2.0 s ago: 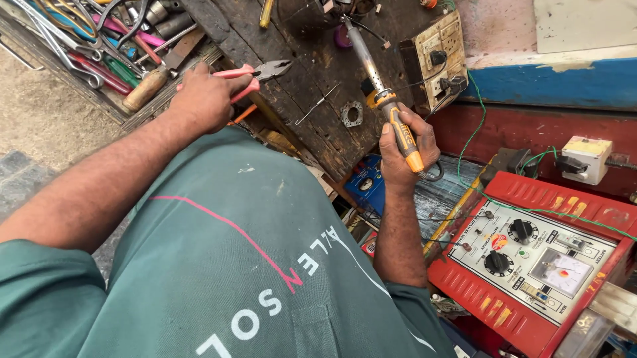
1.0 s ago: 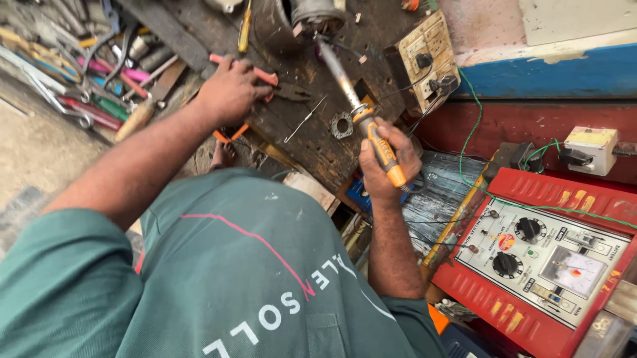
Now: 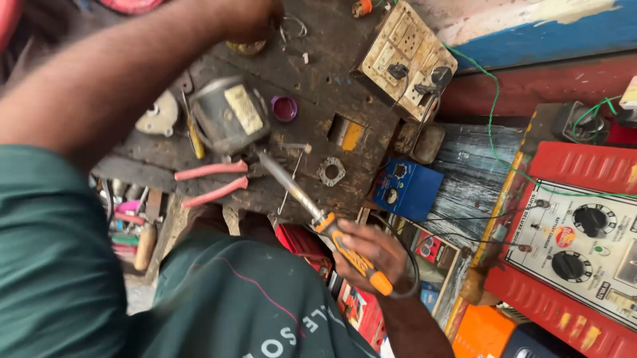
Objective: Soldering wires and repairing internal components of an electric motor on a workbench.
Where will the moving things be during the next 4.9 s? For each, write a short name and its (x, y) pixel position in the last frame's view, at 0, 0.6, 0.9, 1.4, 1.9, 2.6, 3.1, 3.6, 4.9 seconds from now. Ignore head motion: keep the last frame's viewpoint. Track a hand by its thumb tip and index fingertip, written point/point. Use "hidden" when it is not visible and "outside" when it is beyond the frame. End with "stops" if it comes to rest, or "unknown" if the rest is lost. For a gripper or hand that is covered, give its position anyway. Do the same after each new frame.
orange and grey soldering iron: (324, 223) (322, 243) (322, 237) (335, 206) (319, 228) (317, 231) (314, 232) (312, 230) (318, 227)
small coil of solder wire: (293, 31) (274, 49) (291, 4) (168, 180) (191, 230) (228, 187) (229, 175) (230, 167) (230, 160)
left hand: (266, 37)/(276, 26) (281, 34)/(283, 32) (288, 0)/outside (196, 180)/(187, 167) (214, 229)/(210, 223) (245, 191)/(229, 188) (248, 179)/(238, 168) (244, 171)/(236, 159) (250, 167)/(236, 156)
right hand: (335, 251)/(347, 238) (334, 274)/(346, 259) (335, 265)/(346, 253) (349, 231)/(364, 223) (336, 250)/(346, 239) (337, 257)/(345, 243) (333, 256)/(341, 237) (335, 255)/(341, 236) (339, 251)/(346, 234)

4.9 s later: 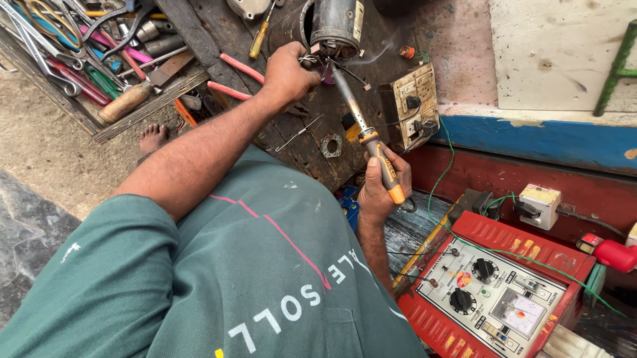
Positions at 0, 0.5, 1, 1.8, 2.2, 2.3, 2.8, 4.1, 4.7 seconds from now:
pink-handled pliers: (249, 85) (249, 85) (249, 85) (249, 85) (280, 91) (281, 88) (292, 102) (335, 91) (386, 97)
small coil of solder wire: (311, 61) (311, 60) (311, 60) (288, 104) (279, 121) stops
left hand: (318, 78)/(313, 63) (323, 78)/(316, 62) (325, 77)/(315, 64) (275, 124)/(282, 98) (262, 92)/(256, 77) (262, 91)/(257, 78) (254, 136)/(260, 118) (277, 140)/(278, 114) (291, 137)/(286, 108)

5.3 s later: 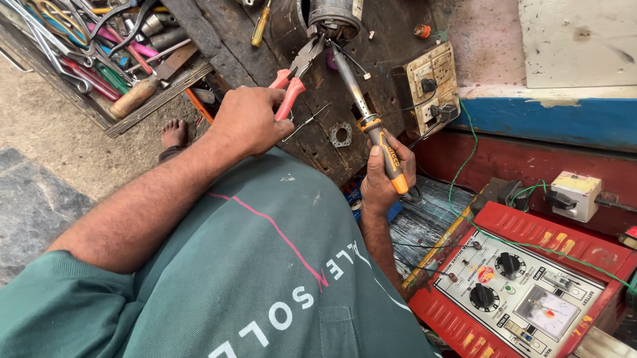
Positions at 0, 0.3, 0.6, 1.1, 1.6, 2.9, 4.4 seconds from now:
orange and grey soldering iron: (368, 121) (367, 121) (369, 121) (367, 121) (376, 126) (398, 150) (359, 129)
right hand: (377, 147)/(387, 139) (376, 149)/(387, 139) (377, 151)/(388, 141) (374, 150)/(384, 141) (383, 157)/(394, 148) (408, 181)/(420, 172) (363, 159)/(376, 152)

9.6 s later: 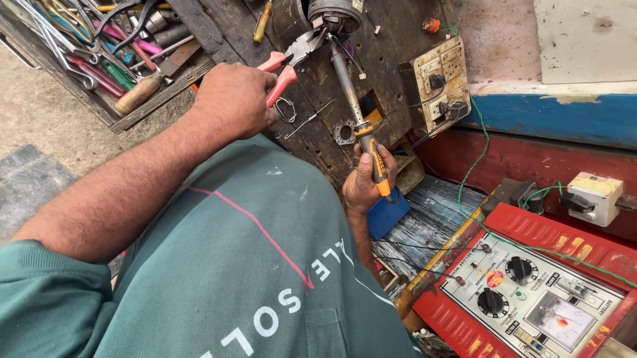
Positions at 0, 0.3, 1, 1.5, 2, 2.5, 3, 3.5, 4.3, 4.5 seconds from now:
orange and grey soldering iron: (361, 124) (362, 124) (361, 124) (361, 125) (360, 126) (361, 125) (361, 125) (367, 126) (413, 148) (431, 143)
right hand: (368, 156)/(377, 147) (369, 155)/(377, 146) (368, 155)/(376, 147) (367, 155)/(375, 147) (366, 157)/(375, 148) (367, 156)/(376, 147) (368, 156)/(376, 147) (373, 159)/(382, 150) (421, 183)/(430, 173) (441, 181)/(446, 169)

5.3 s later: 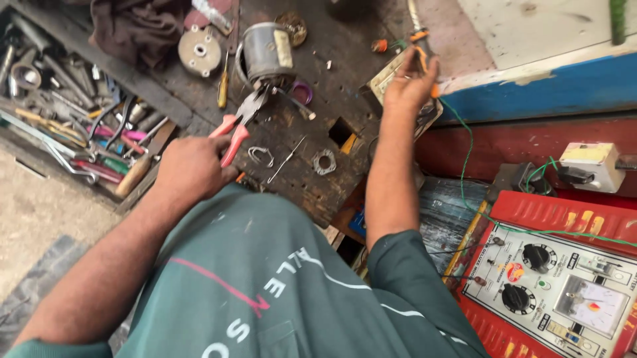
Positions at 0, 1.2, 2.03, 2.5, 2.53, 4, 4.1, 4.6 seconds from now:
orange and grey soldering iron: (418, 33) (392, 8) (403, 36) hidden hidden hidden hidden hidden
pink-handled pliers: (237, 125) (244, 109) (245, 120) (184, 142) (174, 144) hidden hidden (93, 130)
grey cylindrical motor housing with label: (268, 55) (268, 55) (268, 55) (268, 55) (268, 55) (284, 83) (285, 84) (273, 110)
left hand: (234, 172)/(231, 144) (239, 169)/(234, 148) (234, 165)/(228, 150) (175, 185)/(170, 160) (166, 186)/(160, 163) (294, 54)/(280, 33) (296, 54)/(282, 39) (252, 58)/(266, 74)
right hand: (439, 58)/(425, 50) (412, 2)/outside (338, 146)/(335, 140) (331, 149)/(334, 137) (331, 147)/(336, 134) (296, 109)/(308, 94) (304, 119)/(327, 104) (247, 160)/(308, 98)

